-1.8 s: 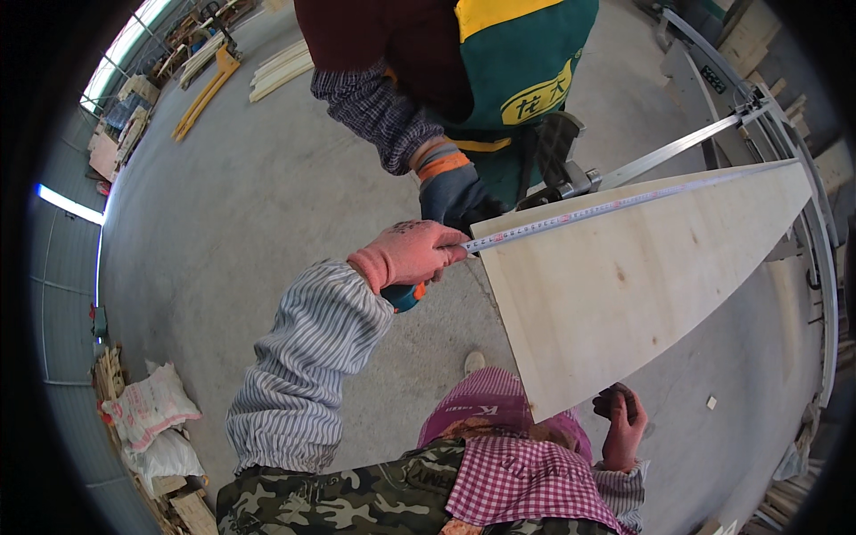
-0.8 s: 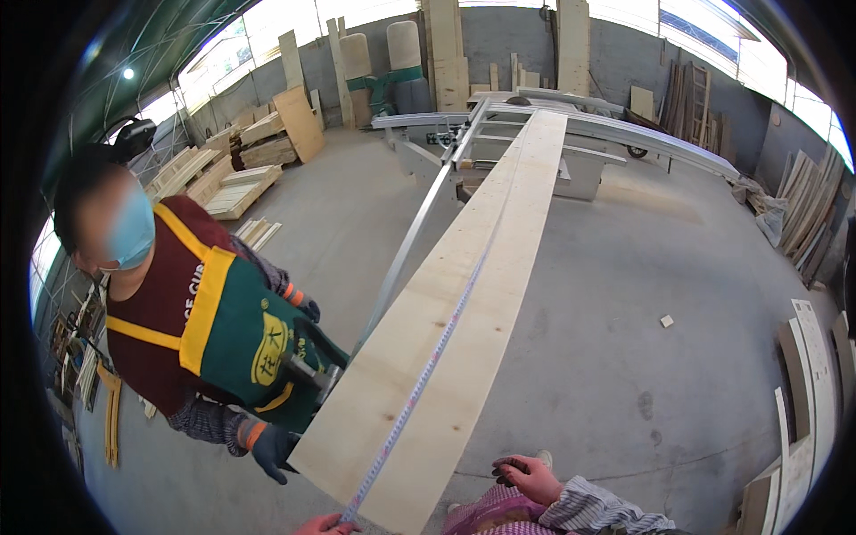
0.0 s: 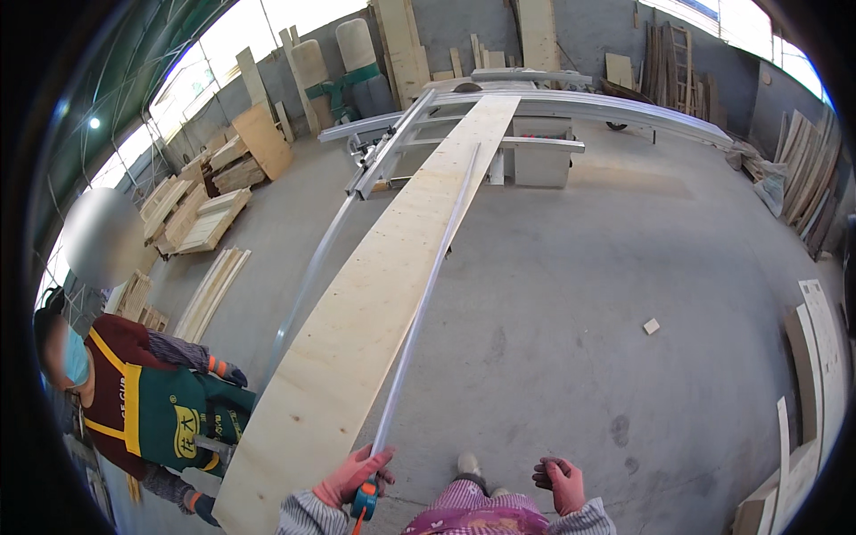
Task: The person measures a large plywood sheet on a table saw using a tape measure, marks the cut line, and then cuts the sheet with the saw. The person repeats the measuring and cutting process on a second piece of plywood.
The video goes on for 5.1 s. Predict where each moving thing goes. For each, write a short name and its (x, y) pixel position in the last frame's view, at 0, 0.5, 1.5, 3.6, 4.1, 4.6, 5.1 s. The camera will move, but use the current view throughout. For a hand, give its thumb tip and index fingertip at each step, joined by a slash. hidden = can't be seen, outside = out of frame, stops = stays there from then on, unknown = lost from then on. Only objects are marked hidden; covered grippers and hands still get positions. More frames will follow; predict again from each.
teal tape measure with orange strap: (365, 500) (402, 348) (474, 245) hidden (579, 183) (675, 252) (727, 316)
wide plywood sheet: (399, 247) (399, 247) (406, 270) (379, 225) (560, 254) (674, 336) (725, 403)
left hand: (390, 451)/(391, 458) (419, 300)/(421, 316) (449, 241)/(444, 251) (422, 178)/(421, 178) (594, 197)/(582, 192) (699, 268)/(683, 266) (739, 321)/(730, 319)
right hand: (550, 461)/(542, 460) (540, 318)/(533, 322) (421, 176)/(418, 174) (317, 127)/(316, 134) (427, 156)/(416, 151) (700, 325)/(683, 322) (776, 436)/(766, 453)

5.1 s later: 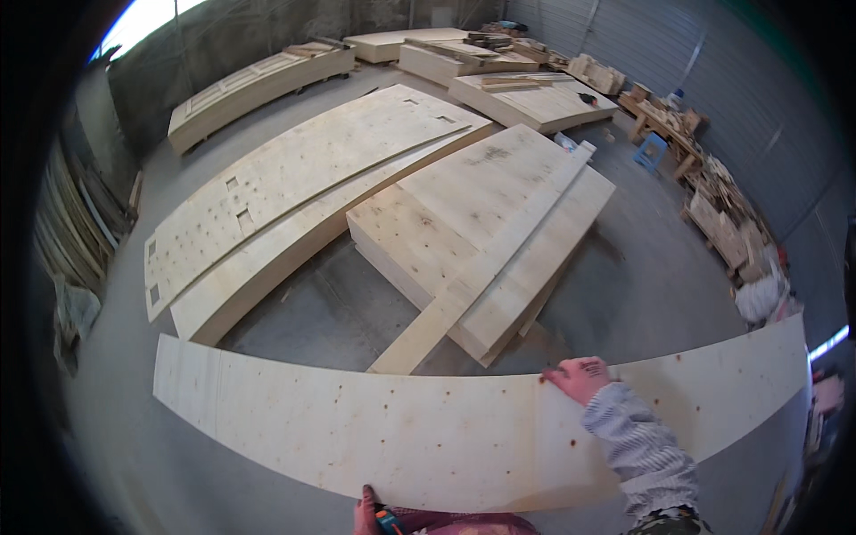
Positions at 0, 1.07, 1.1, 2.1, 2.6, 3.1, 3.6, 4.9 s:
teal tape measure with orange strap: (387, 520) (453, 328) (451, 319) (421, 401) (415, 444) outside outside hidden
wide plywood sheet: (468, 441) (453, 286) (451, 285) (385, 264) stops
narrow plywood strip: (502, 251) (502, 251) (502, 251) (456, 305) (473, 307) (475, 389) (499, 447) hidden
left hand: (365, 487)/(381, 510) (425, 318)/(439, 325) (422, 307)/(436, 312) (396, 389)/(415, 390) (386, 430)/(406, 441) outside outside outside
right hand: (546, 374)/(564, 378) (471, 226)/(473, 222) (472, 217)/(473, 213) (481, 330)/(482, 335) (489, 335)/(494, 342) (545, 263)/(524, 270) (421, 260)/(403, 278) unknown

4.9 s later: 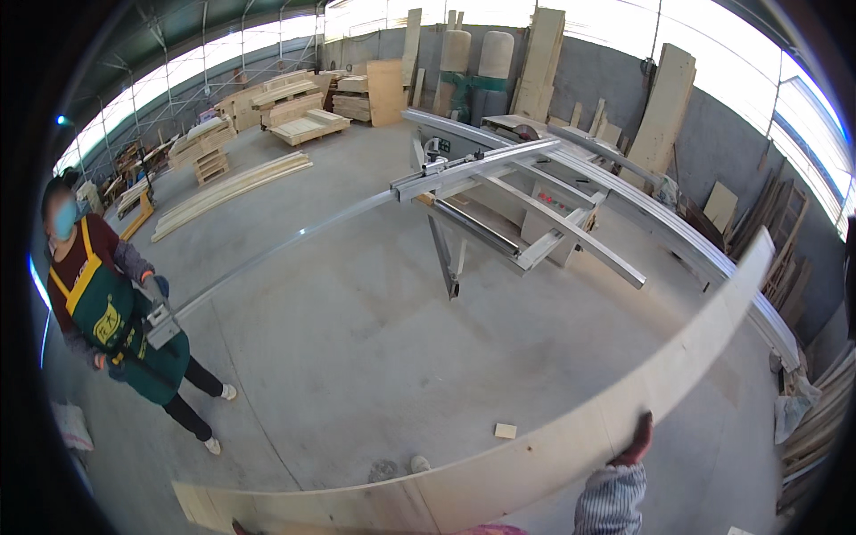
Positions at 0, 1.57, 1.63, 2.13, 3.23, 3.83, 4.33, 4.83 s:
teal tape measure with orange strap: hidden (281, 337) (281, 334) (271, 337) hidden hidden (550, 375) (657, 301)
narrow plywood strip: (515, 475) (355, 323) (357, 321) (365, 330) (417, 263) (428, 209) stops
left hand: (234, 523)/(260, 534) (250, 319)/(267, 332) (251, 313)/(266, 327) (246, 314)/(260, 327) (232, 332)/(246, 343) (295, 345)/(318, 345) (554, 353)/(558, 371) (665, 297)/(662, 307)
right hand: (649, 411)/(633, 397) (472, 245)/(463, 252) (470, 244)/(461, 250) (467, 247)/(462, 254) (417, 241)/(415, 249) (406, 247)/(404, 254) (622, 372)/(610, 376) (694, 309)/(688, 316)

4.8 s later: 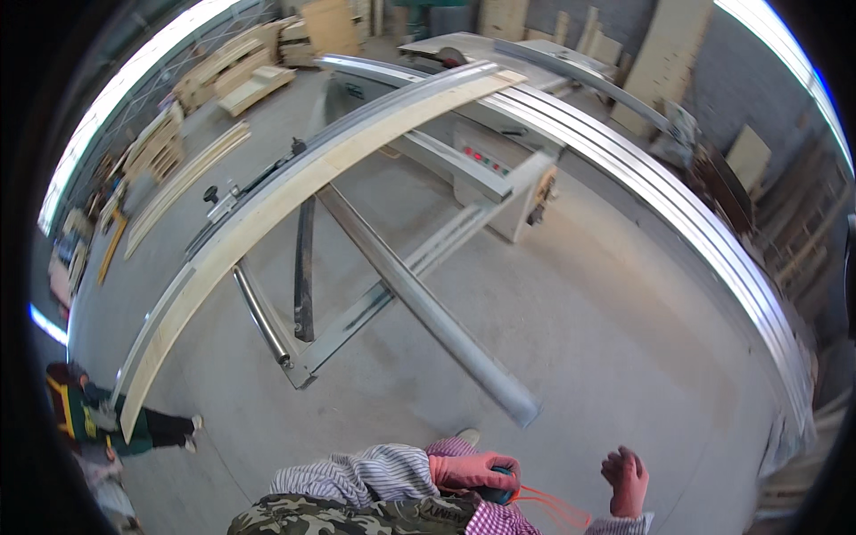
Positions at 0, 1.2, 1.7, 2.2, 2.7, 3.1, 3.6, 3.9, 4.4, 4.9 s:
teal tape measure with orange strap: (500, 483) (496, 170) (480, 155) (458, 109) (444, 115) (450, 127) (457, 133) (462, 125) (470, 132) (474, 170)
narrow plywood strip: (254, 221) (254, 221) (280, 186) (378, 125) (391, 122) (388, 123) (389, 129) (389, 133) (380, 149) (398, 141)
aluminum sliding saw table with crosscut fence: (542, 114) (531, 115) (514, 106) (519, 99) (523, 102) (521, 104) (521, 106) (519, 106) (519, 110) (532, 118)
left hand: (517, 485)/(513, 489) (464, 204)/(484, 212) (454, 189)/(458, 193) (428, 175)/(438, 178) (426, 170)/(425, 187) (430, 175)/(418, 197) (434, 177)/(420, 198) (438, 173)/(427, 190) (446, 171)/(429, 196) (459, 181)/(453, 200)
right hand: (629, 453)/(618, 450) (549, 141)/(543, 141) (478, 112)/(468, 100) (463, 118)/(451, 103) stops

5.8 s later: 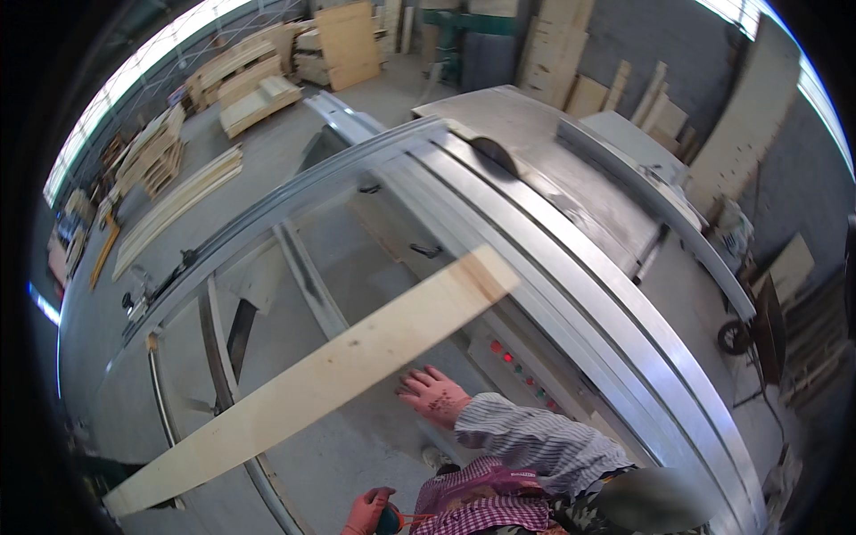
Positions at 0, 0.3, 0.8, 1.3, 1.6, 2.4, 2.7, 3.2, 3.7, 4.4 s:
teal tape measure with orange strap: (389, 519) (476, 496) (692, 484) hidden hidden hidden (745, 497) stops
left hand: (384, 491)/(393, 492) (481, 474)/(482, 475) (707, 487)/(709, 469) (734, 504)/(746, 493) outside unknown
right hand: (421, 405)/(408, 389) (587, 466)/(590, 448) outside outside outside unknown

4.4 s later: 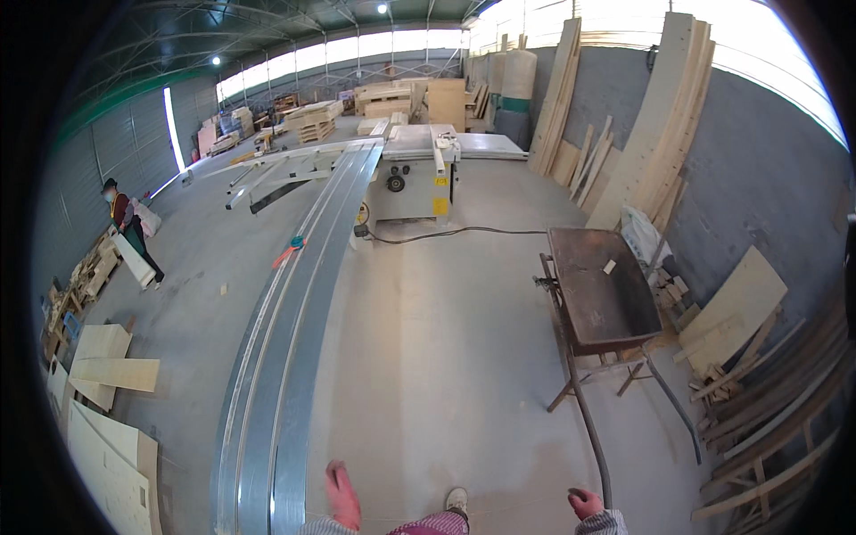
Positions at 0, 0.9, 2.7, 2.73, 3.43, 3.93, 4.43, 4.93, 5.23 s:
long metal rip fence: (437, 151) (437, 151) (433, 143) (433, 142) (432, 131) (408, 129) (398, 132) stops
left hand: (339, 466)/(339, 460) (446, 250)/(445, 256) (459, 168)/(457, 174) (459, 166)/(457, 172) (439, 167)/(441, 165) (417, 159)/(418, 159) (423, 168)/(424, 170) (380, 145)/(380, 147) (392, 157)/(394, 155)
right hand: (576, 498)/(577, 493) (553, 274)/(552, 278) (472, 150)/(470, 152) (471, 149)/(469, 151) (455, 142)/(454, 145) (431, 142)/(430, 143) stops

